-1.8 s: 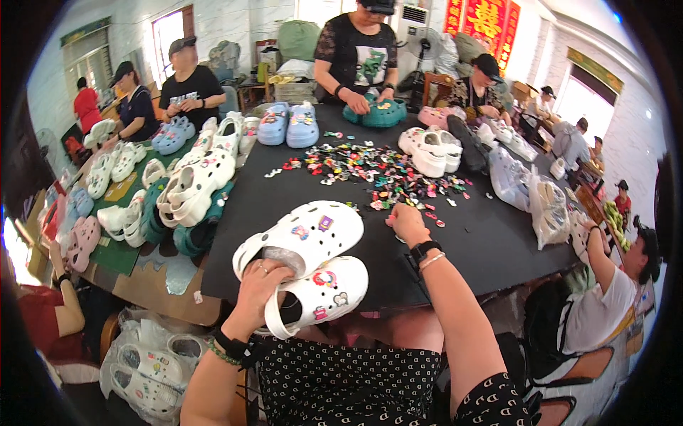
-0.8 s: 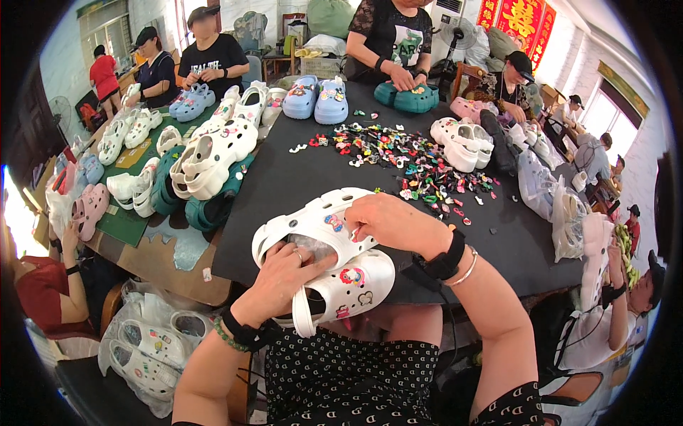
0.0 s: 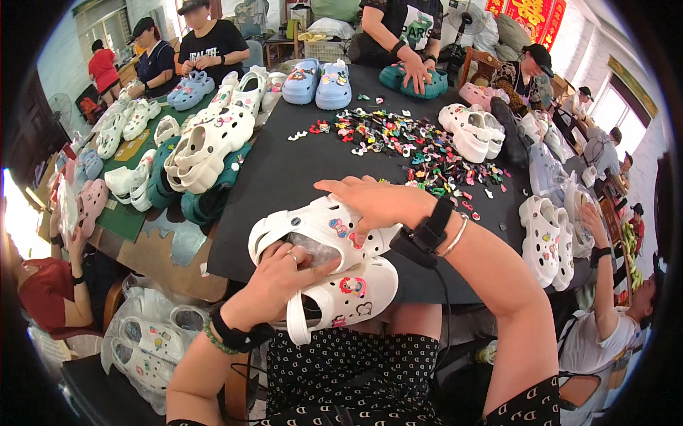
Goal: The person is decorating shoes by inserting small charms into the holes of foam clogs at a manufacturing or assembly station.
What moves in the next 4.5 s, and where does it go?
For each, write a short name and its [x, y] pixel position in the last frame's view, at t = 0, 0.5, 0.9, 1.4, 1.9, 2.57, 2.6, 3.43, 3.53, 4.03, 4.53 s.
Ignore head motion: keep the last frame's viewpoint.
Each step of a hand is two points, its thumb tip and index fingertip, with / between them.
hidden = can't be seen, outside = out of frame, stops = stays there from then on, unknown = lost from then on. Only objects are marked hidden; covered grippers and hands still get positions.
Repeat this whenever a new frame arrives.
round pink charm: [356, 237] [354, 238] [352, 244] [355, 240] [356, 249] [354, 248] [352, 247] [343, 243] [347, 248] [359, 256] [354, 260]
left hand: [304, 292]/[337, 262] [344, 264]/[329, 256] [347, 259]/[333, 267] [346, 257]/[326, 266] [345, 263]/[330, 271] [348, 258]/[323, 273] [347, 257]/[322, 273] [340, 260]/[318, 275] [340, 261]/[317, 276] [339, 260]/[318, 277] [341, 266]/[320, 282]
right hand: [366, 239]/[318, 187] [362, 241]/[323, 188] [360, 246]/[318, 186] [364, 245]/[363, 238] [367, 238]/[346, 196] [360, 254]/[352, 197] [358, 255]/[352, 197] [353, 251]/[342, 195] [351, 250]/[344, 195] [367, 255]/[359, 247] [367, 259]/[352, 251]

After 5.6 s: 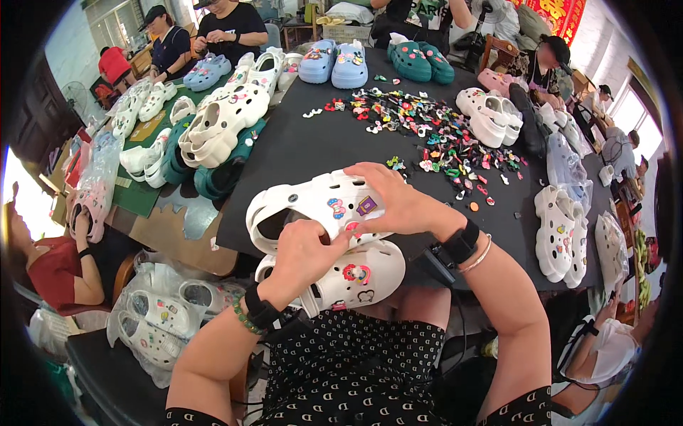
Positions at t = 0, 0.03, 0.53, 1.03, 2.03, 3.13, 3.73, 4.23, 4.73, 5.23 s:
white clog with purple and blue charms: [318, 208] [318, 208] [315, 208] [316, 202] [331, 190] [321, 152] stops
white clog with red and heart charms: [347, 277] [347, 277] [347, 277] [347, 277] [347, 260] [343, 221] [325, 224] [323, 224] [320, 226] [318, 226]
round pink charm: [352, 227] [352, 227] [347, 226] [350, 225] [338, 210] [329, 148] stops
small dark charm: hidden hidden hidden hidden hidden [460, 194] [415, 188] [356, 206] [352, 211] [349, 216]
left hand: [351, 236]/[325, 250] [351, 235]/[325, 250] [346, 236]/[321, 250] [340, 225]/[320, 241] [331, 182]/[310, 205] [317, 226]/[309, 217] [321, 221]/[297, 222] [340, 210]/[326, 210] [329, 221]/[332, 213] [336, 219]/[338, 212]
right hand: [361, 232]/[348, 174] [360, 232]/[348, 174] [353, 226]/[350, 175] [360, 236]/[356, 214] [372, 291]/[362, 235] [461, 202]/[464, 191] [420, 189]/[419, 182] [361, 213]/[360, 205] [346, 219]/[345, 213] [346, 211]/[344, 170]

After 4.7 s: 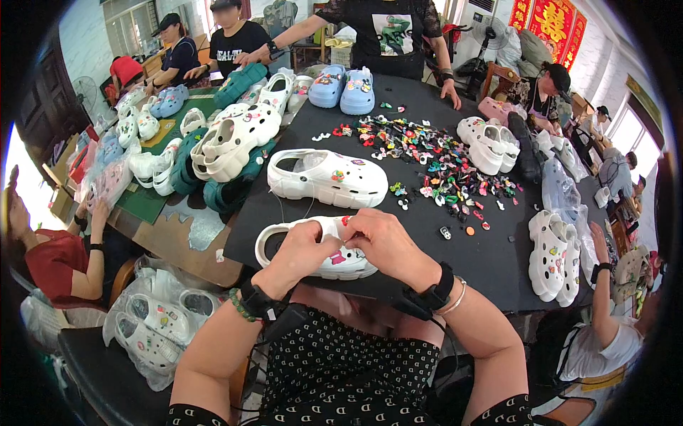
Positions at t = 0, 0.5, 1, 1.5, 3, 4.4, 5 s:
white clog with purple and blue charms: [328, 178] [328, 178] [328, 178] [328, 178] [335, 174] [182, 115] [203, 107]
white clog with red and heart charms: [326, 248] [324, 248] [326, 247] [326, 251] [325, 231] [161, 143] [182, 146]
left hand: [334, 244]/[337, 237] [341, 242]/[343, 236] [345, 235]/[339, 234] [339, 251]/[332, 253] [314, 191]/[313, 172] [191, 139]/[188, 141] [300, 226]/[293, 205]
right hand: [350, 243]/[349, 237] [350, 235]/[350, 197] [354, 244]/[350, 213] [346, 248]/[348, 225] [419, 257]/[420, 249] [402, 256]/[404, 246] [484, 234]/[485, 222]

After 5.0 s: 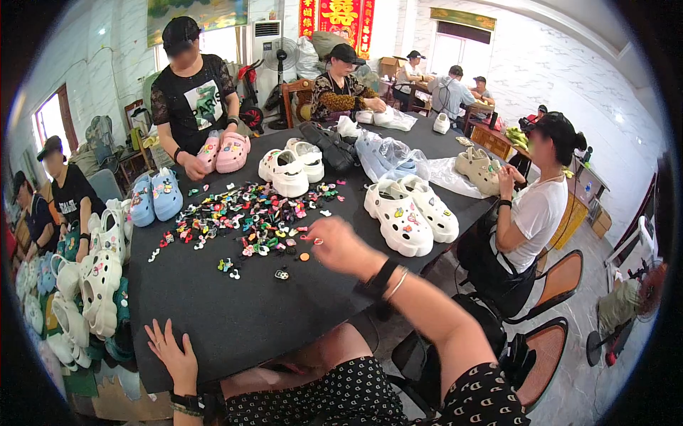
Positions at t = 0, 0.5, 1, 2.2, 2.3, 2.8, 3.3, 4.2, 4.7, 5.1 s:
white clog with yellow and pink charms: [398, 218] [398, 220] [377, 228] [198, 339] [200, 342] [208, 337] [205, 337] stops
white clog with yellow square charm: [431, 209] [422, 189] [407, 190] [198, 286] stops
small grey charm: hidden hidden hidden hidden hidden hidden [292, 246] [221, 316] [211, 325] [211, 326]
left hand: [181, 338]/[165, 324] [182, 340]/[171, 331] [188, 336]/[177, 327] [189, 325]/[169, 319] [192, 326]/[175, 326] [202, 328]/[208, 327] [201, 321]/[210, 318] stops
right hand: [320, 249]/[313, 240] [406, 222]/[407, 200] [393, 231]/[392, 208] [292, 236]/[295, 232] [294, 245]/[299, 239] [286, 254]/[289, 243] [293, 257]/[291, 245] [238, 330]/[217, 306] [224, 341]/[214, 323] [225, 334]/[214, 330]

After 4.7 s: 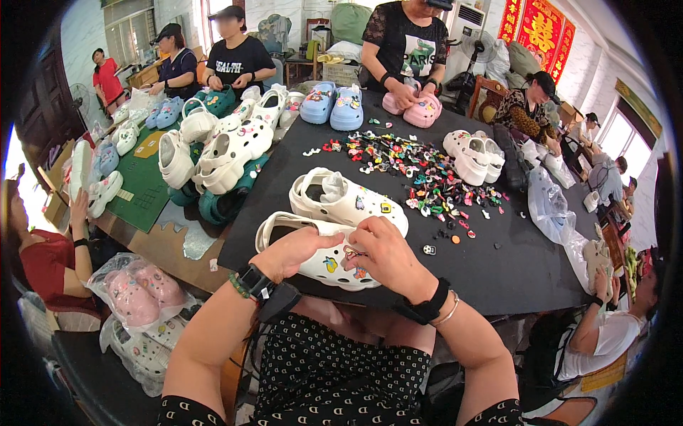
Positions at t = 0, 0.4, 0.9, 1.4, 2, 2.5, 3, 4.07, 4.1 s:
small grey charm: [350, 246] [348, 246] [350, 251] [349, 238] [365, 242] [365, 238] [364, 235] hidden hidden
right hand: [351, 266]/[355, 246] [354, 261]/[349, 252] [342, 268]/[352, 245] [346, 251]/[350, 247] [363, 252]/[369, 227] [362, 252]/[366, 237] [362, 233]/[367, 234] [444, 215]/[451, 204] [445, 217]/[452, 205]

